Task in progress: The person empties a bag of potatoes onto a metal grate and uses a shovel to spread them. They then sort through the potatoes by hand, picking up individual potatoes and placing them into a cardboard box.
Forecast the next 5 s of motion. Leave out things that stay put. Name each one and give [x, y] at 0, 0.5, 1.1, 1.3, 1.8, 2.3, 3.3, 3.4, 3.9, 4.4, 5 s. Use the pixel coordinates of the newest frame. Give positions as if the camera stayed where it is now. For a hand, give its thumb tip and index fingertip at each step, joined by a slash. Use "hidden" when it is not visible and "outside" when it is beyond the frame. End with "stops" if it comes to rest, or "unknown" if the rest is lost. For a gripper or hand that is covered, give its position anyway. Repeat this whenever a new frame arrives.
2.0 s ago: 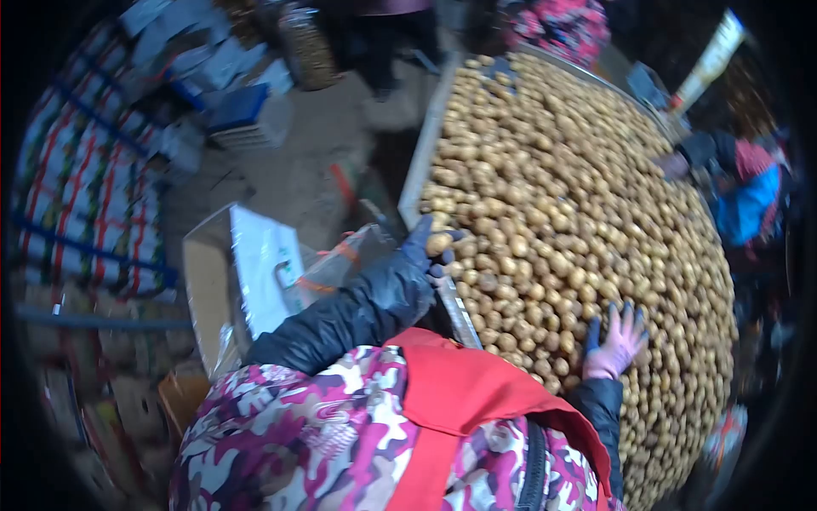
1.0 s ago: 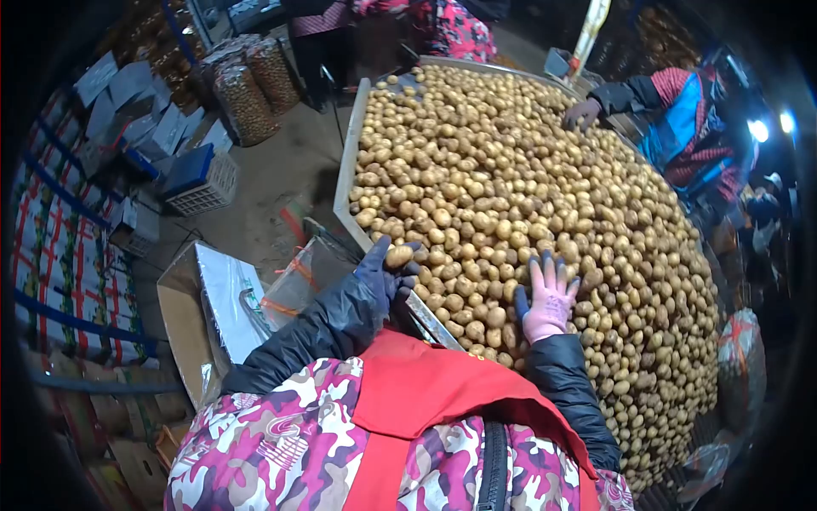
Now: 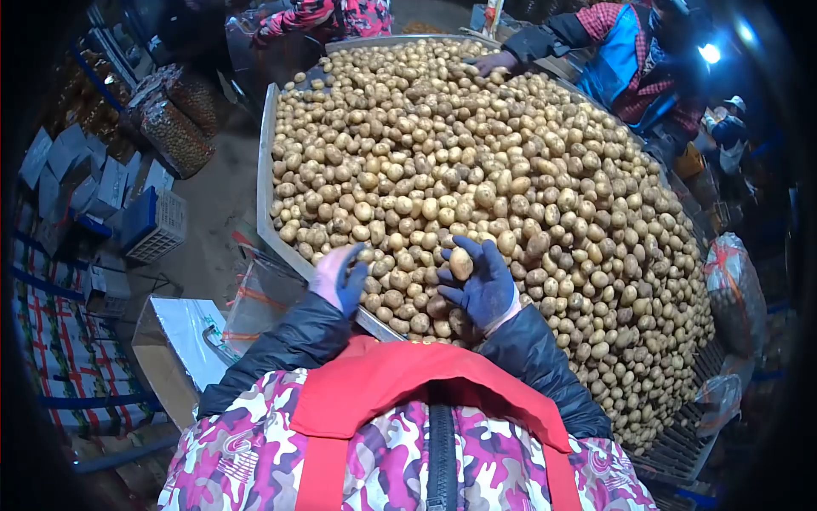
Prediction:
oval yellow potato: [461, 263] [416, 281] [399, 265] [403, 265] [407, 261] [407, 270] [436, 212] hidden hidden hidden hidden
left hand: [363, 267]/[361, 246] [351, 251]/[331, 229] stops
right hand: [484, 244]/[453, 242] [415, 273]/[405, 264] [401, 256]/[393, 250] [411, 248]/[395, 249] [440, 232]/[402, 241] [411, 257]/[396, 258] [464, 235]/[439, 226] [462, 244]/[452, 231] [480, 273]/[489, 249] [406, 233]/[402, 205] [506, 140]/[466, 133]

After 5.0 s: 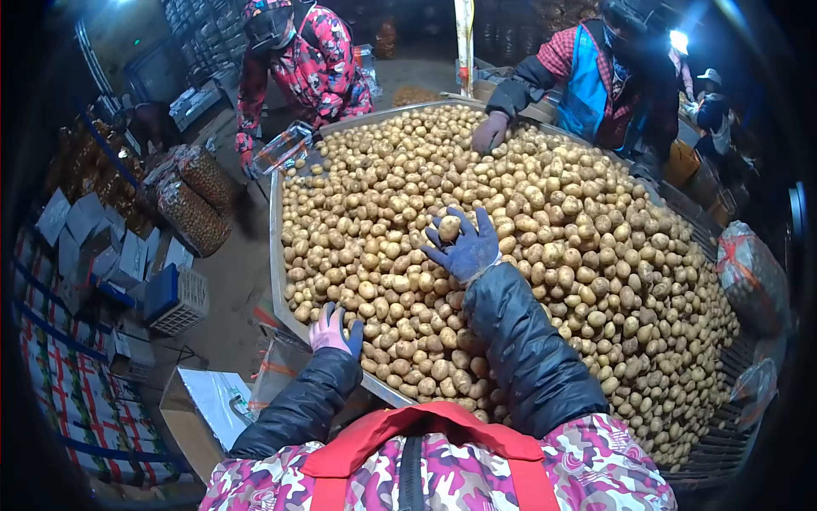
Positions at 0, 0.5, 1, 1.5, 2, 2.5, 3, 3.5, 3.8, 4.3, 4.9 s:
round blemished potato: [448, 230] [439, 225] [407, 202] hidden hidden hidden hidden hidden hidden hidden hidden
right hand: [483, 208]/[447, 207] [479, 215]/[443, 215] [491, 216]/[457, 210] [476, 215]/[437, 224] [461, 215]/[438, 238] [397, 203]/[399, 194] [352, 231]/[354, 210] [395, 306]/[395, 275] [529, 337]/[549, 307] [520, 325]/[550, 297] [509, 303]/[531, 267]

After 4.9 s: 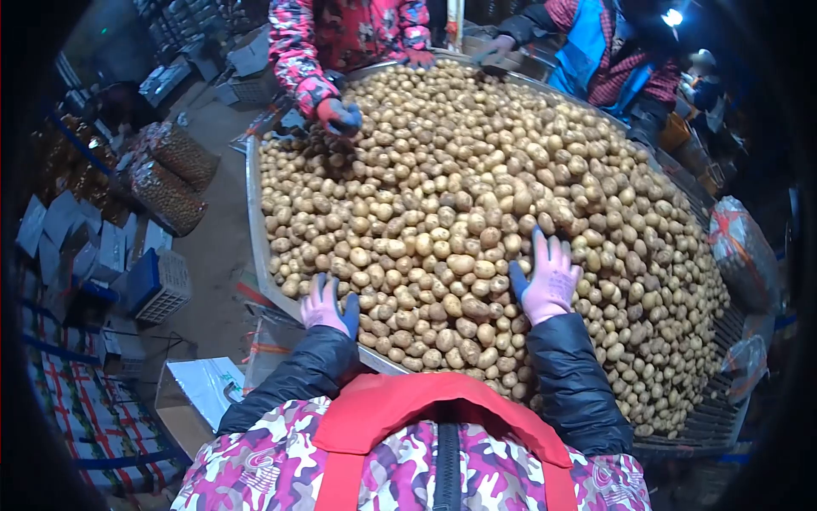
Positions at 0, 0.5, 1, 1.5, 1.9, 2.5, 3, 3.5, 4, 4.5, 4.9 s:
left hand: [353, 299]/[334, 278] [316, 277]/[297, 251] [360, 263]/[348, 236] [451, 268]/[465, 237] [441, 193]/[450, 175] [422, 150]/[432, 128] [346, 122]/[348, 109] [359, 147]/[361, 135] [408, 278]/[422, 290] [420, 313]/[435, 316] [407, 251]/[431, 277]

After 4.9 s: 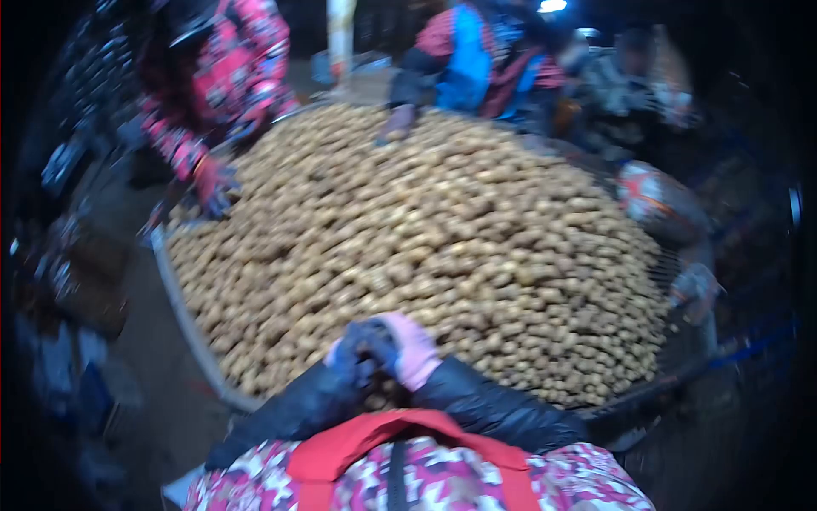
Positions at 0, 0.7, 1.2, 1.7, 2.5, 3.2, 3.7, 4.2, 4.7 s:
left hand: [354, 326]/[384, 340] [372, 353]/[376, 344] [372, 349]/[376, 345] [367, 335]/[394, 346] [379, 348]/[390, 347] [393, 352]/[405, 356] [366, 328]/[377, 328] [323, 293]/[308, 264] [311, 237]/[295, 218]
right hand: [362, 341]/[372, 324] [379, 367]/[379, 342] [378, 375]/[386, 349] [369, 379]/[380, 350] [384, 365]/[384, 331] [385, 373]/[382, 340] [373, 353]/[381, 313] [434, 330]/[445, 299] [433, 328]/[445, 299]

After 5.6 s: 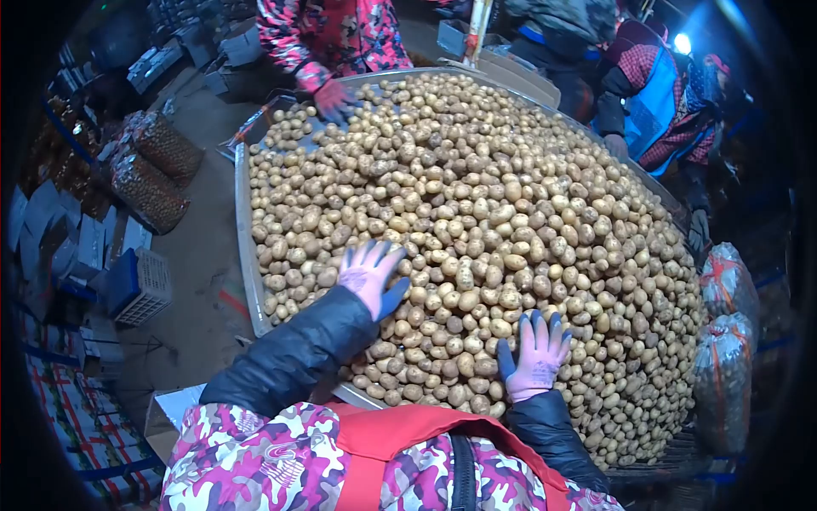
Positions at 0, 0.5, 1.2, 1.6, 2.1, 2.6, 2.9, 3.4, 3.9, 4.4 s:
left hand: [405, 284]/[401, 249] [513, 205]/[515, 191] [438, 153]/[434, 146] [392, 188]/[383, 179] [370, 271]/[359, 242] [417, 258]/[418, 227] [405, 205]/[406, 183] [476, 300]/[492, 273] [495, 295]/[501, 274] [465, 209]/[476, 186]
right hand: [502, 345]/[526, 319] [503, 343]/[525, 322] [503, 345]/[525, 321] [504, 343]/[527, 321] [504, 343]/[527, 320] [504, 343]/[526, 319] [504, 344]/[527, 322] [511, 345]/[533, 325] [523, 343]/[541, 325] [520, 344]/[536, 328]

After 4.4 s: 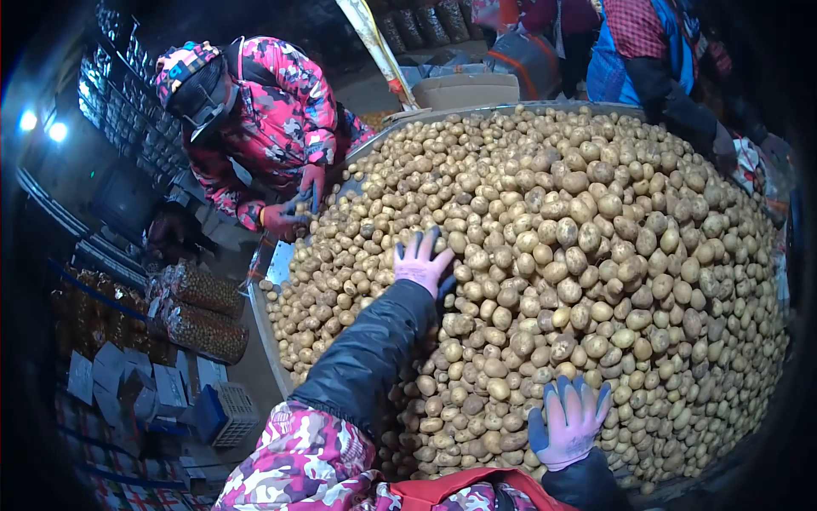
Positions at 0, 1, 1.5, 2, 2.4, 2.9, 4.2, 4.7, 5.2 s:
small yellow potato: hidden hidden hidden hidden hidden hidden [402, 366] [406, 389] [398, 386]
left hand: [450, 277]/[450, 249] [395, 393]/[381, 364] [521, 441]/[535, 414] [443, 365]/[433, 340] [366, 330]/[344, 299] [418, 309]/[416, 293] [410, 367]/[413, 345] [399, 362]/[411, 368] [383, 381]/[404, 357]
right hand: [536, 414]/[551, 392] [535, 412]/[546, 393] [540, 415]/[545, 388] [535, 412]/[541, 392] [532, 413]/[541, 394] [528, 415]/[539, 396] stops

